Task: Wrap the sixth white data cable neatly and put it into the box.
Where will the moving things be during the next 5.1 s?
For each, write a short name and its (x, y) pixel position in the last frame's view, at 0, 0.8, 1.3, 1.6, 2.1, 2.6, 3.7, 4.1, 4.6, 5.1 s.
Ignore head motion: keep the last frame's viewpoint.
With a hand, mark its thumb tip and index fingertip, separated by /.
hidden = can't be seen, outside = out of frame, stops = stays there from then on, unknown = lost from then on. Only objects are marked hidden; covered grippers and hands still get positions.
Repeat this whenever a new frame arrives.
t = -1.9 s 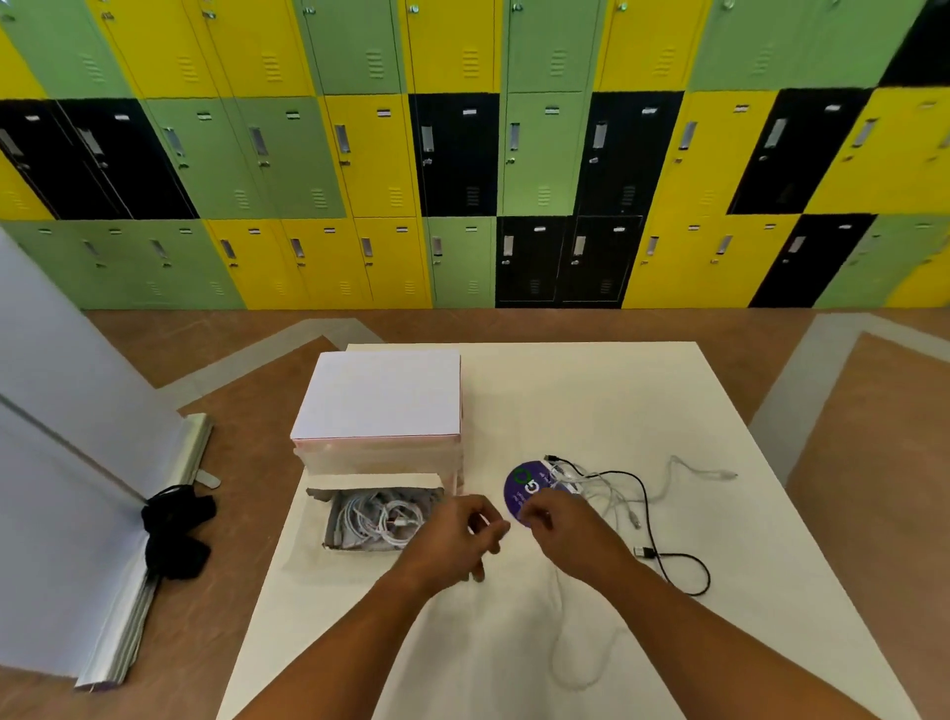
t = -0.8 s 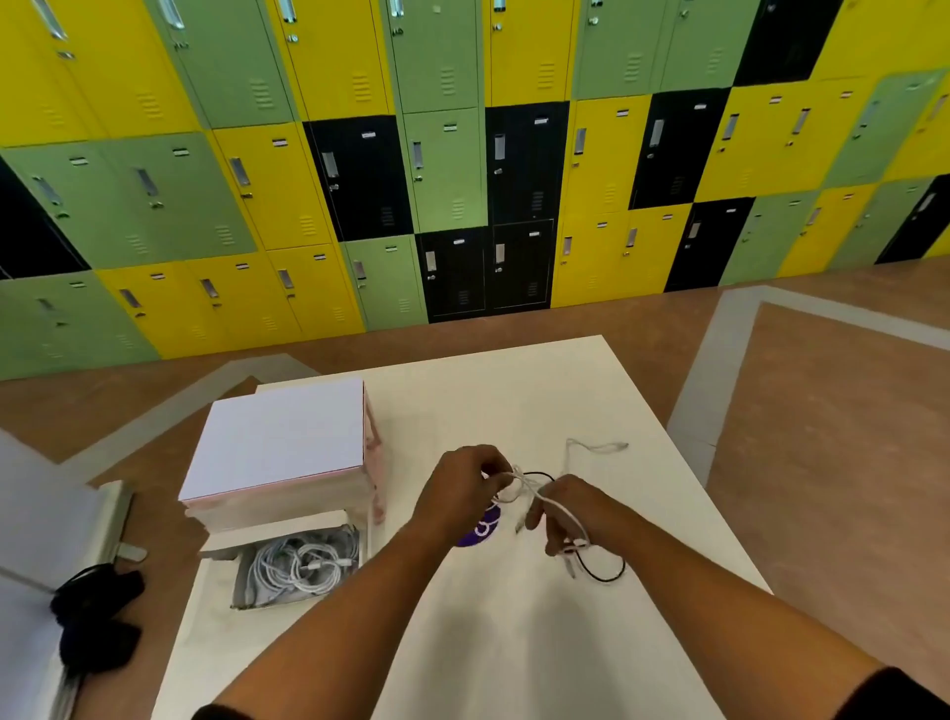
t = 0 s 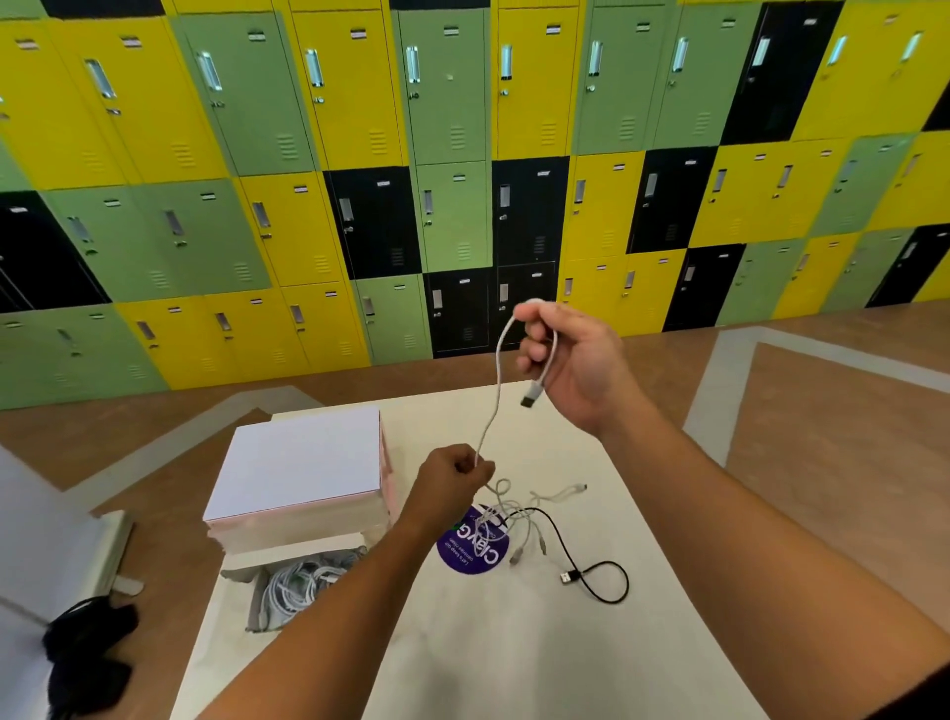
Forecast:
white data cable: (491, 416) (494, 326) (541, 457) (514, 467) (494, 422) (520, 474) (540, 496) (479, 412) (498, 424) (497, 414)
left hand: (488, 462)/(482, 479) (494, 377)/(511, 371) (471, 417)/(481, 414) (489, 399)/(505, 415) (486, 418)/(502, 429) (468, 392)/(465, 413) (466, 439)/(484, 434) (473, 395)/(488, 427) (478, 384)/(498, 412) (472, 376)/(495, 399)
right hand: (538, 311)/(512, 316) (549, 315)/(523, 327) (537, 352)/(522, 370) (523, 364)/(515, 387) (509, 406)/(495, 412) (508, 397)/(494, 421) (467, 437)/(468, 455) (479, 391)/(491, 391) (494, 385)/(495, 401) (493, 363)/(488, 376)

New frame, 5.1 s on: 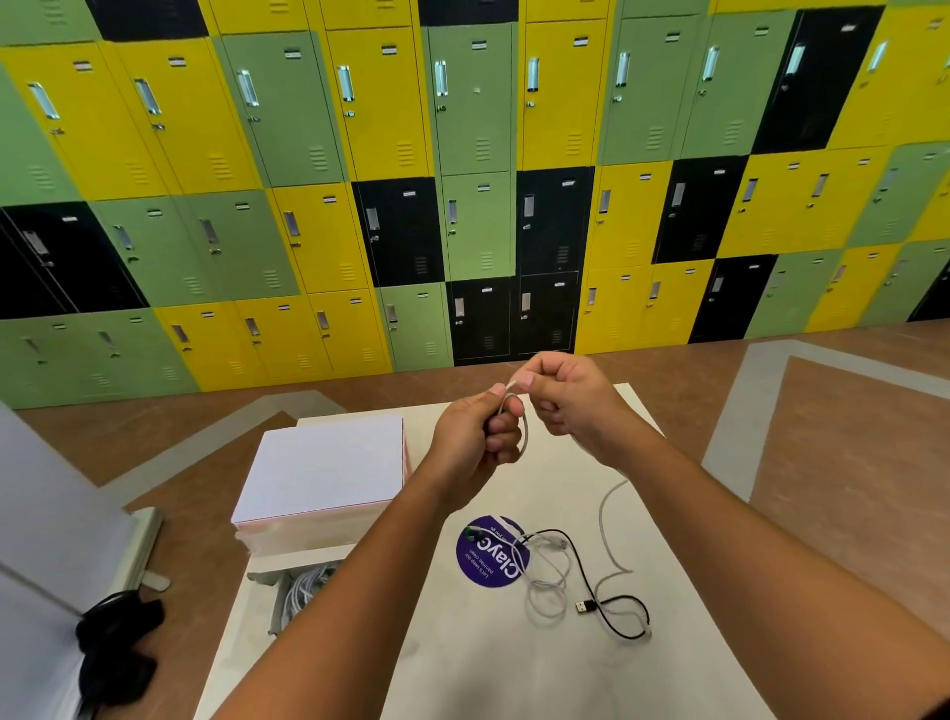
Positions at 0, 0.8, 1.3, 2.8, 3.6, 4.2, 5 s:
white data cable: (522, 428) (475, 423) (493, 436) (483, 429) (500, 462) (523, 464) (513, 468)
left hand: (498, 388)/(521, 412) (442, 366)/(466, 375) (490, 406)/(509, 439) (459, 388)/(484, 385) (504, 429)/(525, 451) (502, 418)/(520, 447) (494, 434)/(515, 462)
right hand: (519, 376)/(514, 390) (487, 448)/(475, 466) (498, 421)/(502, 431) (496, 458)/(488, 480) (500, 433)/(510, 431) (511, 418)/(513, 431) (505, 476)/(510, 479)

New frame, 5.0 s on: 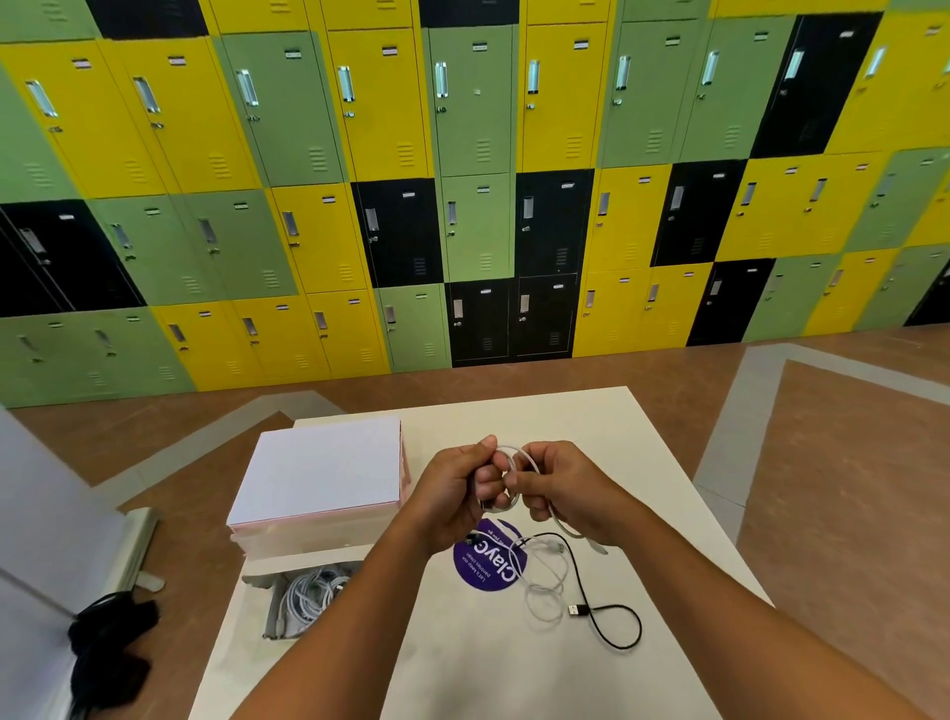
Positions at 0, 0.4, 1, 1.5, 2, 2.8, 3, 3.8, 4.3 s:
white data cable: (512, 472) (511, 463) (482, 445) (510, 462) (515, 465) (520, 450) (517, 451) (490, 473) (494, 465)
left hand: (493, 438)/(514, 466) (487, 434)/(502, 460) (456, 412)/(468, 436) (486, 423)/(496, 449) (497, 421)/(508, 454) (501, 422)/(518, 455) (491, 421)/(509, 451) (463, 429)/(478, 457) (467, 430)/(484, 458)
right hand: (504, 480)/(509, 483) (503, 467)/(510, 468) (548, 483)/(530, 488) (538, 424)/(536, 424) (512, 452)/(517, 450) (506, 479)/(505, 444) (505, 482)/(512, 450) (524, 582)/(525, 564) (509, 482)/(492, 480)

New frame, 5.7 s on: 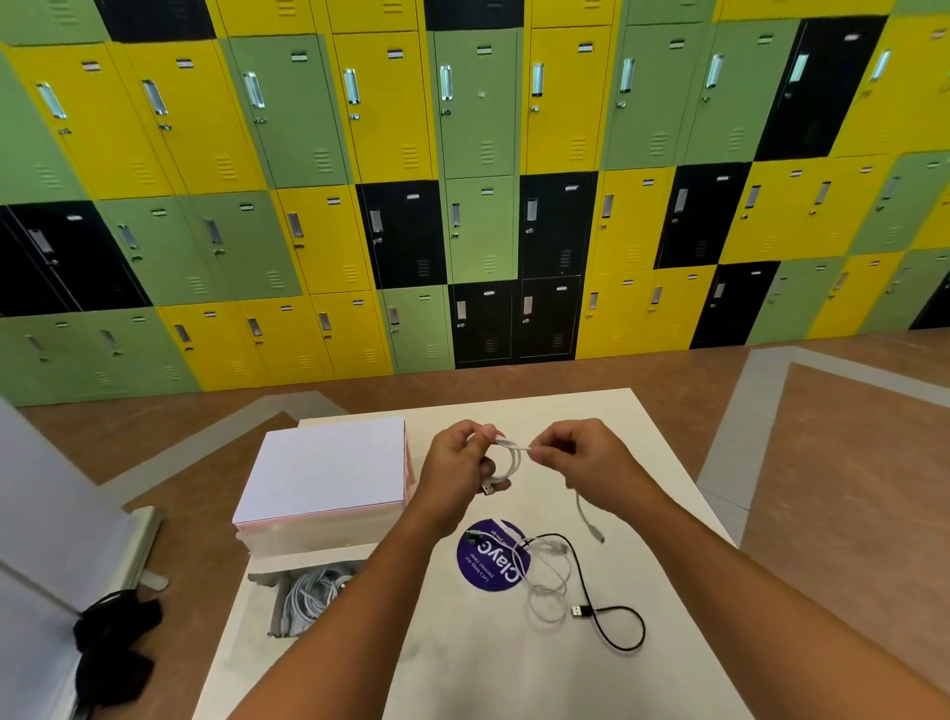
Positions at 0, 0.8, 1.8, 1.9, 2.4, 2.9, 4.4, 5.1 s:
white data cable: (511, 457) (521, 452) (476, 445) (480, 450) (501, 453) (501, 445) (517, 446) (499, 416)
left hand: (490, 427)/(504, 441) (501, 419)/(518, 432) (449, 398)/(464, 418) (453, 407)/(470, 425) (474, 412)/(489, 429) (467, 413)/(486, 423) (497, 432)/(494, 467) (468, 408)/(479, 437)
right hand: (530, 448)/(527, 454) (553, 411)/(534, 422) (505, 547)/(508, 538) (511, 551)/(512, 540) (503, 491)/(490, 473) (488, 472)/(493, 460) (527, 455)/(519, 452) (544, 433)/(529, 440)

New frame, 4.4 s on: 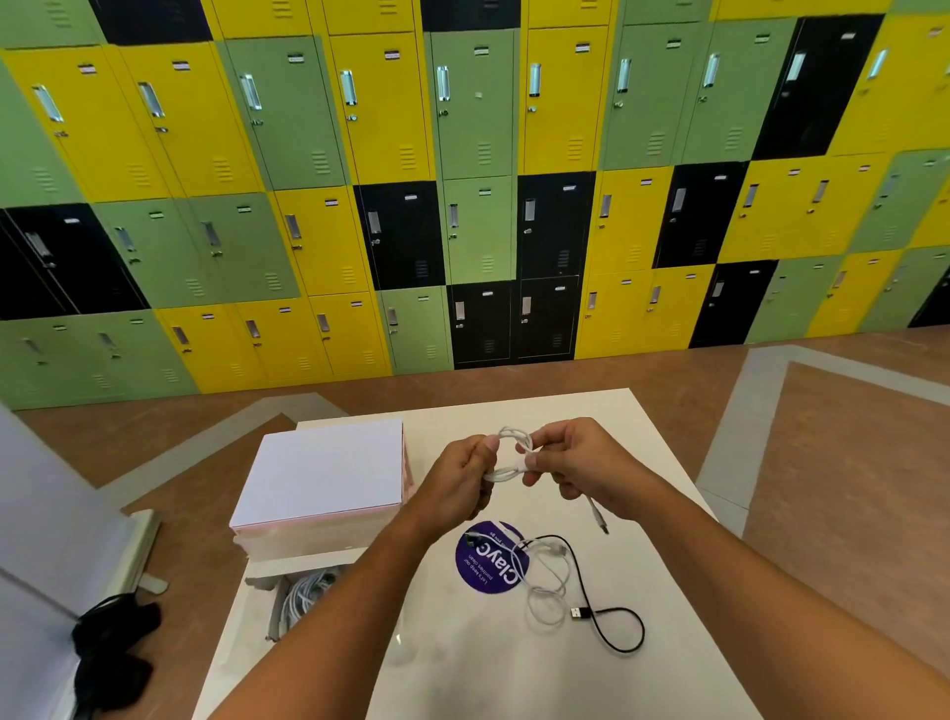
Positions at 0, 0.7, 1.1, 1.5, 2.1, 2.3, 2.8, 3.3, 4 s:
white data cable: (515, 448) (496, 418) (514, 419) (520, 419) (528, 429) (533, 432) (526, 427) (520, 441) (517, 419)
left hand: (495, 434)/(492, 470) (466, 410)/(476, 439) (488, 410)/(509, 438) (496, 413)/(512, 444) (503, 415)/(514, 448) (508, 414)/(510, 451) (500, 406)/(499, 447) (496, 417)/(507, 453) (495, 408)/(521, 415)
right hand: (525, 457)/(517, 454) (542, 435)/(527, 442) (522, 433)/(509, 417) (527, 429)/(518, 415) (559, 411)/(544, 416) (565, 404)/(553, 411) (556, 403)/(543, 402) (522, 427)/(512, 431) (517, 433)/(506, 426)

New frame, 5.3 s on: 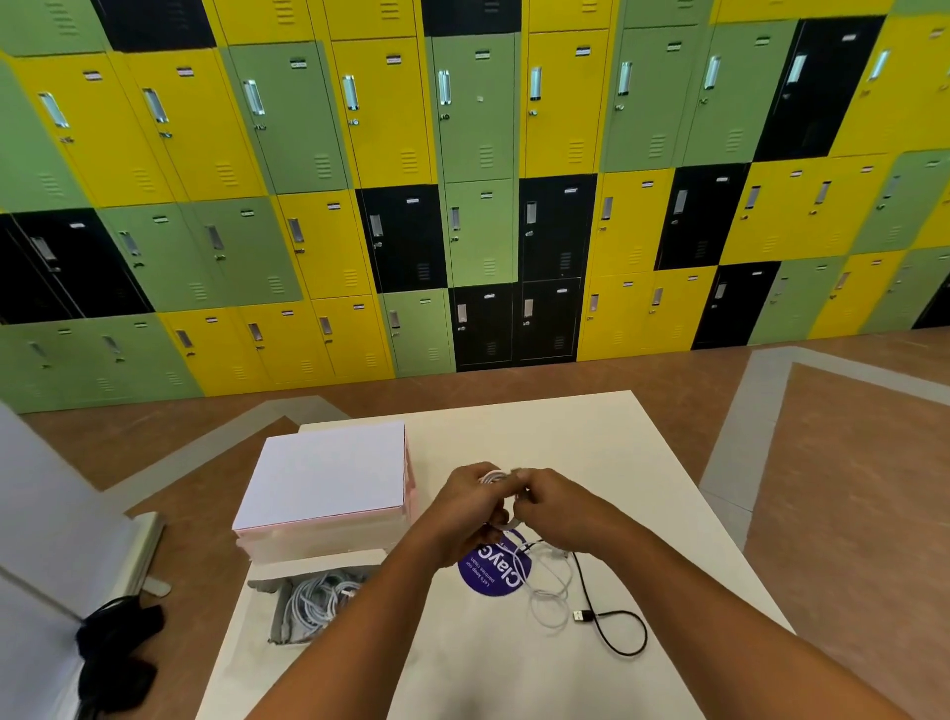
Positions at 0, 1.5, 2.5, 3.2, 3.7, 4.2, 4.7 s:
white data cable: (496, 478) (502, 467) (459, 433) (496, 425) (480, 442) (493, 444) (493, 451)
left hand: (524, 475)/(518, 495) (489, 426)/(505, 444) (434, 400)/(449, 415) (478, 392)/(487, 406) (458, 398)/(466, 413) (478, 407)/(485, 409) (468, 423)/(485, 430)
right hand: (520, 498)/(498, 493) (515, 452)/(511, 447) (532, 502)/(522, 493) (487, 433)/(498, 435) (486, 471)/(485, 454) (519, 441)/(501, 438) (520, 446)/(506, 439)

